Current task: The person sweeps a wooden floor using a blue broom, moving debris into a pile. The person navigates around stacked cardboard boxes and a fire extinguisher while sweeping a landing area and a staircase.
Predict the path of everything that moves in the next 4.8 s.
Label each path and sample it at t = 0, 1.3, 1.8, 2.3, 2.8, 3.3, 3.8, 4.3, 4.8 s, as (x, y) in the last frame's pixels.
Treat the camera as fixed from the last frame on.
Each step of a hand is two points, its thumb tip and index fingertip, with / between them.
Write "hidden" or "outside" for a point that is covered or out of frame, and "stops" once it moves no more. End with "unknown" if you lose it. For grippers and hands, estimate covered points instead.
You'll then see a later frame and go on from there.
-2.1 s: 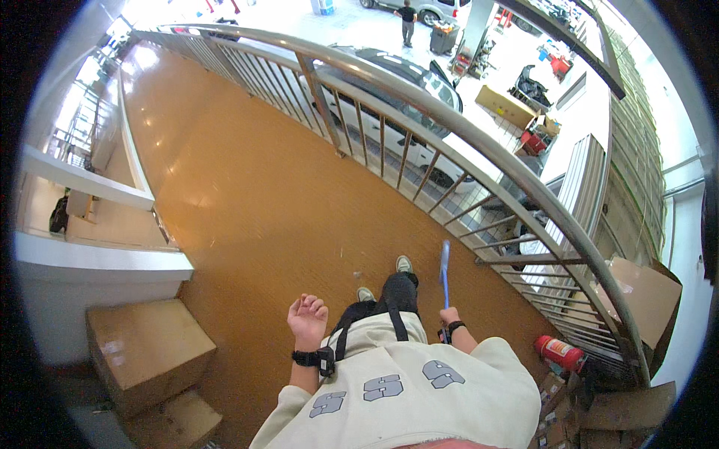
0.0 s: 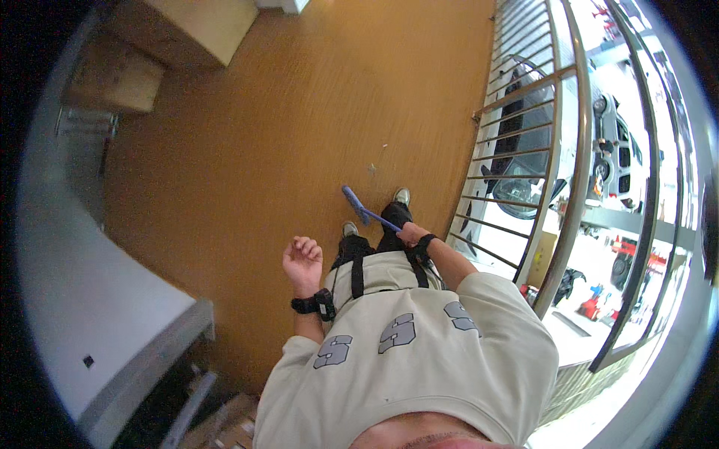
blue broom: (376, 218) (430, 104) (368, 150) (314, 171) (334, 126) (384, 54) (380, 64) (286, 102) (243, 97)
left hand: (290, 244)/(294, 243) (335, 188)/(341, 182) (259, 180)/(261, 177) (243, 208)/(244, 204) (265, 171)/(265, 164) (277, 104)/(280, 96) (239, 103)/(239, 97) (172, 148)/(170, 146) (151, 154)/(151, 152)
right hand: (400, 234)/(403, 238) (449, 122)/(453, 125) (401, 160)/(405, 162) (346, 161)/(351, 158) (363, 115)/(367, 113) (397, 68)/(403, 70) (393, 67)/(397, 69) (304, 90)/(309, 90) (267, 76)/(274, 79)

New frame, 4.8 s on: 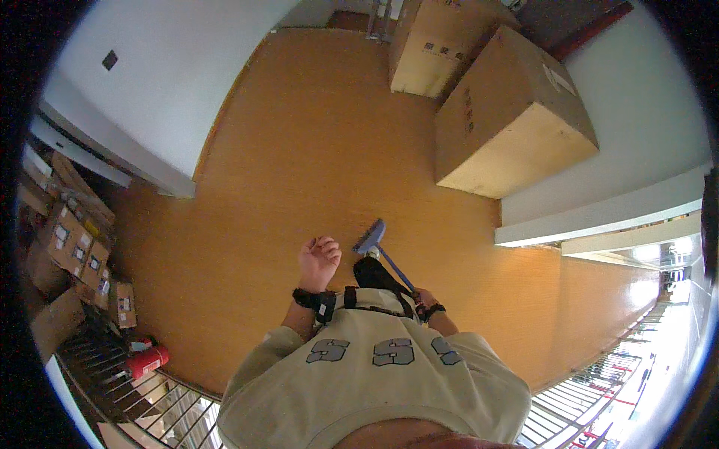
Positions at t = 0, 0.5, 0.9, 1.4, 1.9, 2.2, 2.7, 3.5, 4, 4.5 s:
blue broom: (391, 264) (433, 258) (424, 236) (383, 162) (378, 128) (376, 109) (370, 86) (359, 65) (357, 43) (345, 27)
left hand: (314, 238)/(316, 242) (341, 178)/(342, 183) (322, 135)/(324, 134) (292, 79)/(293, 79) (291, 60)/(292, 57) (292, 39)/(295, 36) (300, 28)/(302, 26) (300, 0)/outside outside outside
right hand: (412, 289)/(410, 295) (433, 258)/(433, 264) (425, 239)/(425, 244) (394, 179)/(395, 183) (384, 139)/(386, 142) (379, 111)/(381, 112) (378, 94)/(378, 94) (365, 69)/(362, 73) (364, 40)/(363, 44) (353, 30)/(352, 34)

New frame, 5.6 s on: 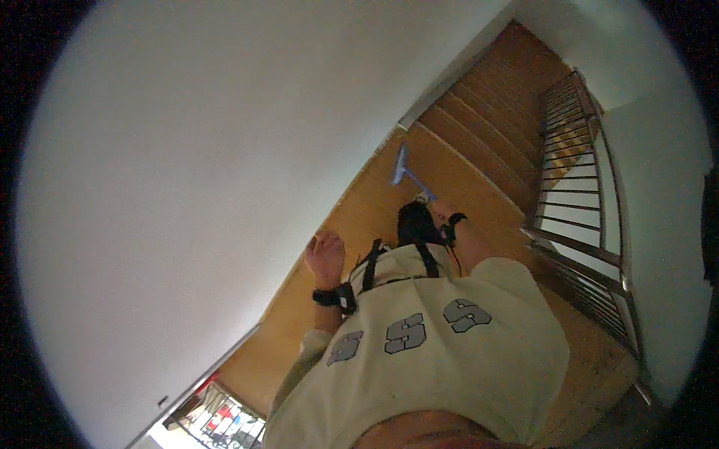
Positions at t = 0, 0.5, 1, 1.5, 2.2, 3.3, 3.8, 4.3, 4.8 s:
blue broom: (416, 181) (419, 158) (450, 208) (468, 226) (460, 189) (493, 322) (495, 287) (520, 281) (475, 349)
left hand: (316, 238)/(318, 237) (330, 206)/(335, 203) (365, 143)/(373, 142) (407, 76)/(413, 77) (453, 67)/(460, 70) (623, 176)/(624, 187) (647, 211)/(650, 224) (659, 248)/(660, 258) (616, 342)/(612, 348)
right hand: (431, 202)/(436, 211) (423, 184)/(429, 192) (453, 238)/(453, 245) (452, 243)/(453, 251) (447, 208)/(443, 216) (469, 331)/(462, 334) (456, 292)/(451, 295) (495, 286)/(486, 287) (442, 356)/(435, 354)

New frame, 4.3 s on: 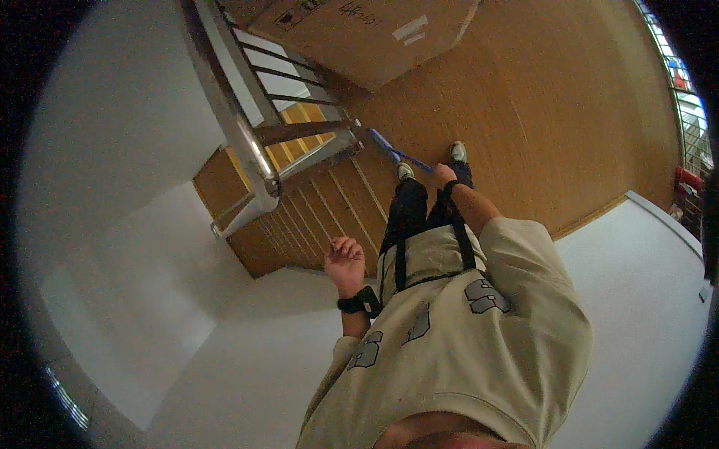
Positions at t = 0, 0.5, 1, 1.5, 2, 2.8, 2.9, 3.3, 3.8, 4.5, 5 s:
blue broom: (409, 158) (469, 121) (525, 92) (473, 99) (506, 99) (590, 73) (589, 71) (560, 68) (517, 54) (558, 33) (565, 22)
left hand: (332, 246)/(335, 244) (386, 190)/(391, 189) (433, 137)/(440, 134) (425, 90)/(432, 89) (475, 68)/(481, 68) (568, 89)/(574, 88) (567, 88)/(571, 88) (550, 60)/(555, 59) (528, 39)/(534, 39) (565, 16)/(569, 15) (561, 5)/(565, 4)
right hand: (431, 173)/(438, 177) (496, 144)/(500, 147) (530, 117)/(532, 124) (492, 120)/(495, 125) (520, 120)/(522, 124) (593, 93)/(592, 97) (591, 91)/(591, 96) (572, 91)/(578, 101) (533, 73)/(536, 79) (581, 54)/(583, 59) (583, 43)/(587, 52)

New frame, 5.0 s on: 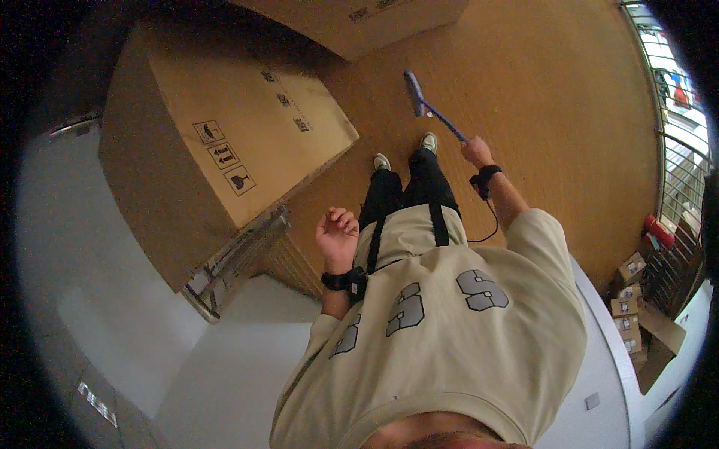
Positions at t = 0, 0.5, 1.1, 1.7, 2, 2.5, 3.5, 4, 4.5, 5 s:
blue broom: (439, 117) (387, 146) (472, 104) (490, 82) (440, 95) (374, 100) (502, 49) (511, 80) (509, 138) (499, 126)
left hand: (324, 215)/(329, 213) (298, 217)/(302, 214) (359, 165)/(368, 158) (365, 131)/(374, 126) (331, 124)/(338, 119) (275, 128)/(279, 120) outside (507, 92)/(494, 102) (494, 152)/(484, 158) (490, 126)/(482, 130)
right hand: (460, 143)/(469, 150) (410, 161)/(418, 163) (498, 124)/(500, 127) (504, 110)/(506, 115) (462, 116)/(468, 121) (398, 111)/(404, 112) (516, 75)/(518, 83) (497, 108)/(487, 110) (494, 141)/(483, 139) (479, 127)/(467, 130)

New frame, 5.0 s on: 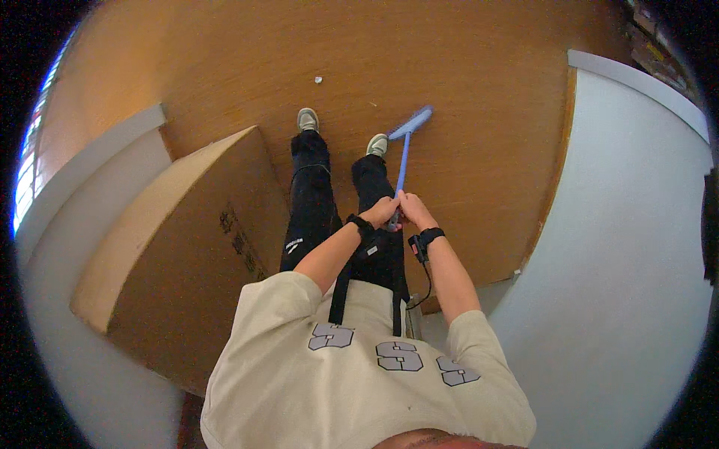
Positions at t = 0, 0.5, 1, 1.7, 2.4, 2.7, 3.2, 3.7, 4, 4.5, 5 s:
blue broom: (403, 163) (325, 114) (368, 83) (435, 91) (385, 92) (327, 110) (232, 57) (270, 93) (275, 153) (262, 104) (198, 0)
left hand: (401, 197)/(404, 212) (303, 154)/(299, 158) (333, 127)/(338, 132) (427, 120)/(432, 125) (375, 135)/(383, 139) (304, 141)/(309, 141) (233, 84)/(241, 84) (302, 104)/(308, 107) (288, 133)/(295, 135) (270, 85)/(274, 79) outside
right hand: (399, 192)/(398, 206) (311, 147)/(313, 156) (348, 118)/(352, 120) (417, 119)/(419, 127) (373, 125)/(374, 128) (318, 138)/(319, 145) (242, 76)/(247, 83) (305, 115)/(313, 109) (305, 154)/(315, 150) (286, 97)/(296, 90) outside

